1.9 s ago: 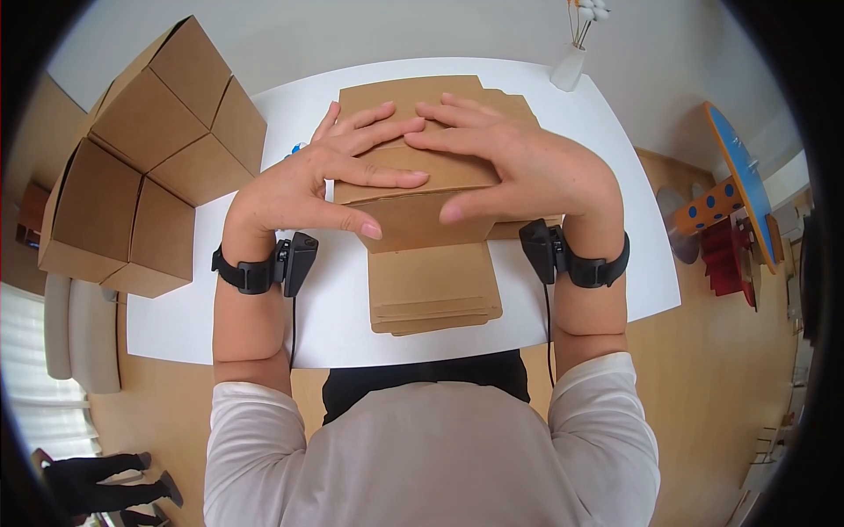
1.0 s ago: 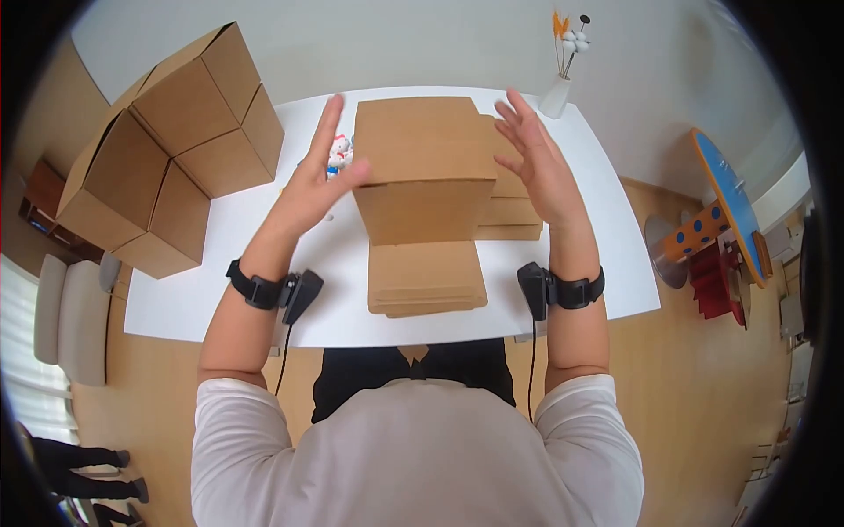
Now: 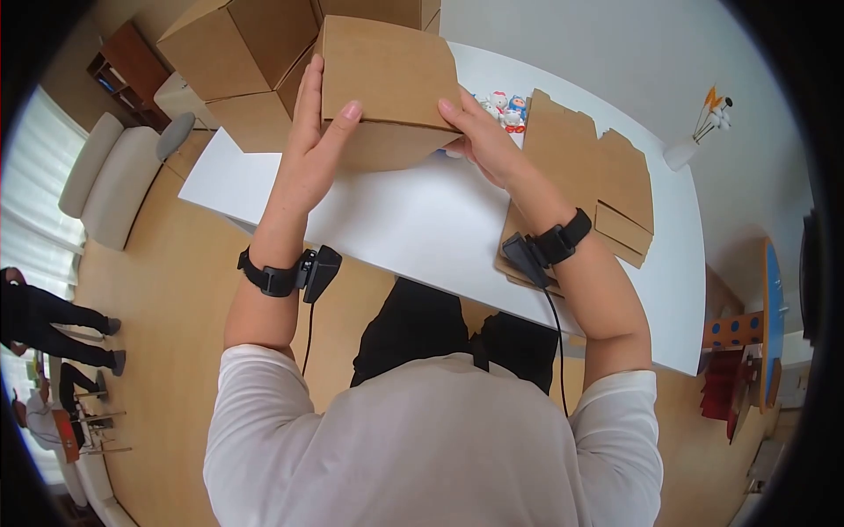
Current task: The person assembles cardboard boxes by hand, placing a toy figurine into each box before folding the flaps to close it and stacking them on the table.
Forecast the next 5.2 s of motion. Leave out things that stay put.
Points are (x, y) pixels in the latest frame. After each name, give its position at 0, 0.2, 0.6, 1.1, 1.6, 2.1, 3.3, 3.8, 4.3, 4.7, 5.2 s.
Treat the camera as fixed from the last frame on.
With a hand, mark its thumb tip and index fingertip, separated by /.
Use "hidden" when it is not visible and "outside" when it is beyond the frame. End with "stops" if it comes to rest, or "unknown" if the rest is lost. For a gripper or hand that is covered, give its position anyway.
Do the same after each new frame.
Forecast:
brown cardboard box: (389, 95) (367, 93) (356, 95) (362, 87) stops
brown cardboard box: (580, 178) (580, 178) (580, 178) (580, 178) (580, 178) (615, 167) (666, 49) (659, 176) (669, 163) (692, 156) (689, 166)
left hand: (359, 103)/(322, 62) (322, 88)/(301, 67) (340, 143)/(310, 127) (409, 158)/(399, 110) (533, 157)/(519, 140) (569, 146)/(549, 133) outside (601, 190)/(608, 189) (660, 189)/(674, 85) (649, 125)/(660, 109) (630, 138)/(662, 145)
right hand: (441, 96)/(437, 82) (429, 109)/(446, 89) (386, 160)/(410, 115) (540, 178)/(524, 160) (652, 200)/(661, 193) (640, 208)/(656, 184) (679, 197)/(666, 181) (781, 206)/(770, 170) (713, 136)/(698, 116) (722, 153)/(707, 126) (726, 141)/(704, 115)

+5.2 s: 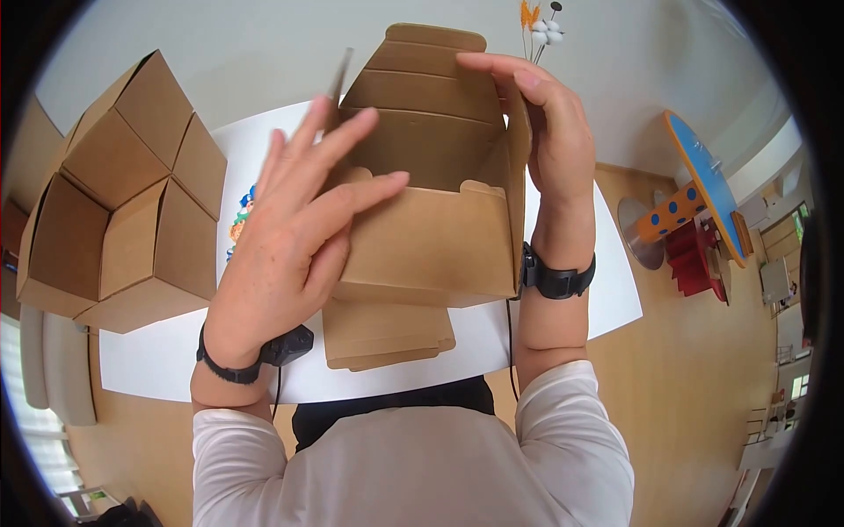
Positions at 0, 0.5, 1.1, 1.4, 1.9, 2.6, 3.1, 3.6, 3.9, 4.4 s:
brown cardboard box: (425, 198) (409, 201) (377, 219) (374, 230) (367, 237) (394, 257) (410, 245) (427, 176) (393, 213) (360, 228)
left hand: (331, 209)/(389, 178) (384, 268)/(411, 209) (340, 287)/(369, 251) (358, 306)/(401, 276) (367, 315)/(409, 283) (303, 404)/(321, 376) (314, 288)/(383, 342) (305, 160)/(323, 140) (314, 171)/(317, 148) (247, 214)/(242, 201)
right hand: (517, 79)/(466, 63) (434, 133)/(420, 81) (398, 187)/(385, 134) (391, 207)/(351, 135) (396, 209)/(350, 156) (440, 112)/(454, 131) (465, 161)/(451, 190) (559, 84)/(521, 75) (495, 113)/(473, 106) (466, 277)/(428, 158)

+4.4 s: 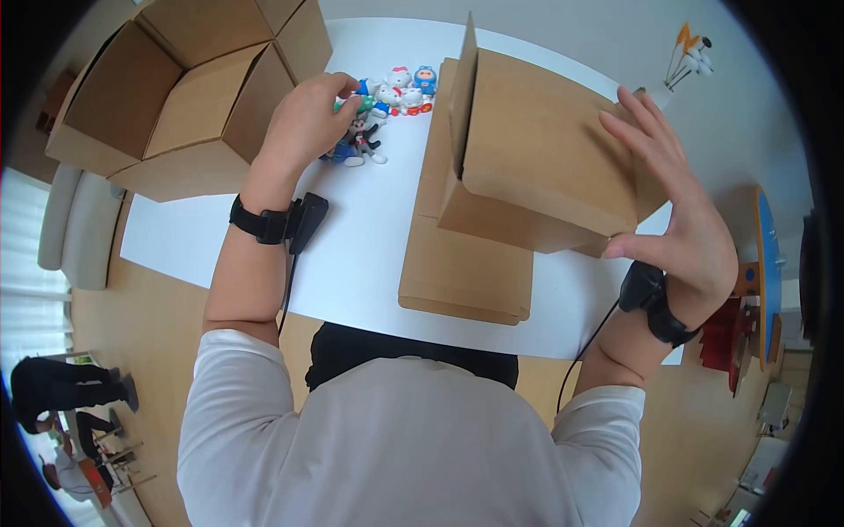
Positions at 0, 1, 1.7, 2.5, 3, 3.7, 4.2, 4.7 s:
brown cardboard box: (541, 158) (529, 160) (543, 150) (637, 219) (621, 200) (567, 104) (604, 76) (557, 135)
white and red cat figurine: (413, 100) (413, 100) (376, 7) (543, 181) (528, 177) (499, 170) (528, 128) (489, 193)
left hand: (356, 102)/(352, 88) (365, 153)/(360, 134) (390, 35)/(375, 1) (521, 193)/(529, 159) (505, 3)/outside (469, 8)/outside (514, 52)/outside (503, 67)/(494, 11)
right hand: (604, 259)/(610, 122) (671, 99)/(663, 89) (662, 89)/(651, 87) (678, 95)/(659, 83) (668, 73)/(656, 85) (639, 76)/(591, 60) (662, 101)/(640, 61) (592, 88)/(615, 47)

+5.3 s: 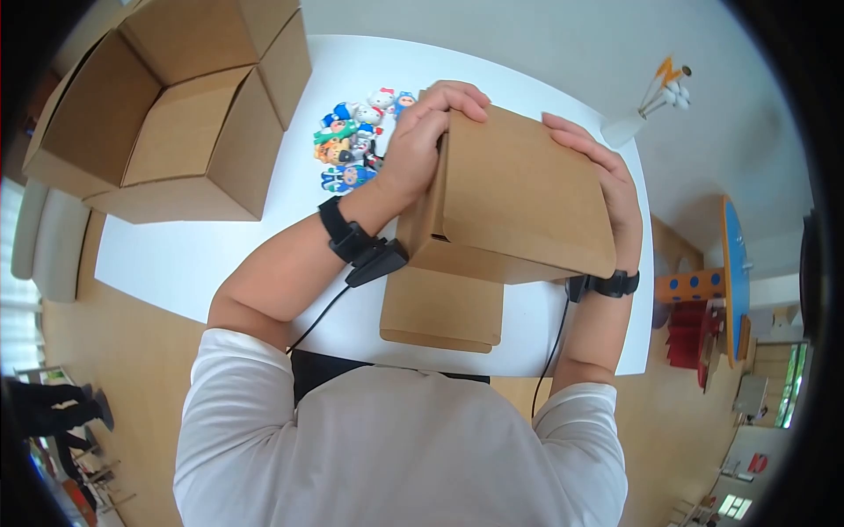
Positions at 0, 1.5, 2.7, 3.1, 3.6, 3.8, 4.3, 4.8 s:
brown cardboard box: (508, 191) (484, 220) (492, 215) (496, 219) (511, 226) (518, 225) (536, 236) (521, 230)
left hand: (453, 112)/(477, 124) (482, 260)/(517, 178) unknown
right hand: (579, 155)/(550, 135) (514, 262)/(526, 191) (509, 275)/(527, 200) (506, 272)/(533, 196) (613, 203)/(623, 153) (603, 220)/(603, 169) (580, 259)/(608, 184) (526, 280)/(548, 242)

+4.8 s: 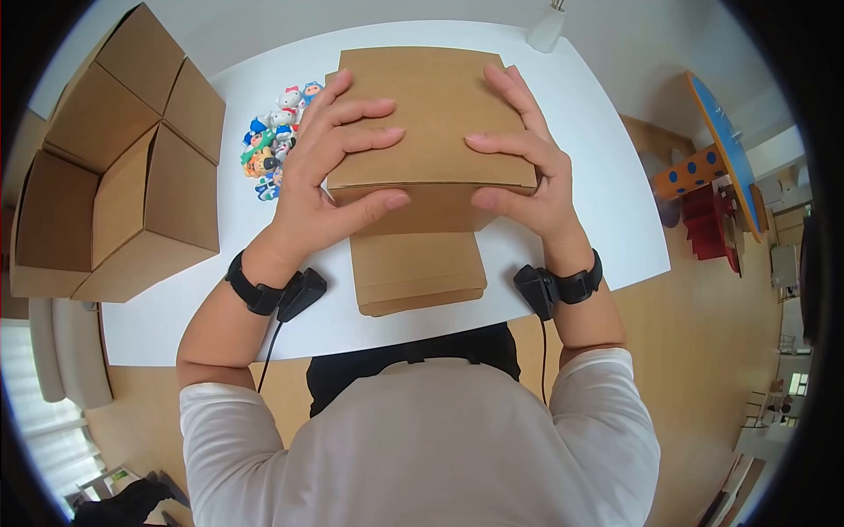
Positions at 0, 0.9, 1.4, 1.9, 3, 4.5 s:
brown cardboard box: (429, 142) (452, 126) (456, 135) (268, 65) (53, 222) (89, 201)
left hand: (402, 196)/(399, 138) (408, 232)/(351, 96) (409, 250)/(454, 163) (272, 239)/(91, 56) unknown
right hand: (469, 198)/(470, 145) (521, 114)/(476, 92) (527, 130)/(484, 110) (456, 66)/(406, 76) (100, 260)/(108, 144) (489, 92)/(504, 61)

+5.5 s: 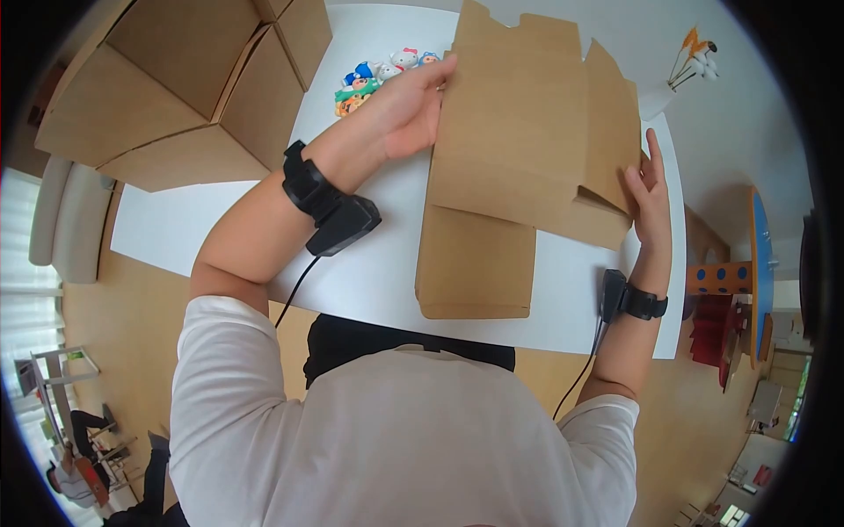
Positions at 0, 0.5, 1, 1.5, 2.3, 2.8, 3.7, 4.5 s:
brown cardboard box: (527, 138) (529, 132) (549, 119) (532, 118) (582, 145) outside (619, 127) (582, 117)
left hand: (456, 59)/(485, 76) (481, 48)/(505, 66) (489, 39)/(523, 61) outside outside outside (549, 124)/(571, 31) (498, 71)/(514, 3)
right hand: (624, 166)/(642, 134) (612, 174)/(629, 136) (638, 161)/(643, 120) (644, 86)/(640, 49) (627, 86)/(597, 68) (691, 115)/(666, 87) (669, 96)/(691, 44) (682, 91)/(689, 50)

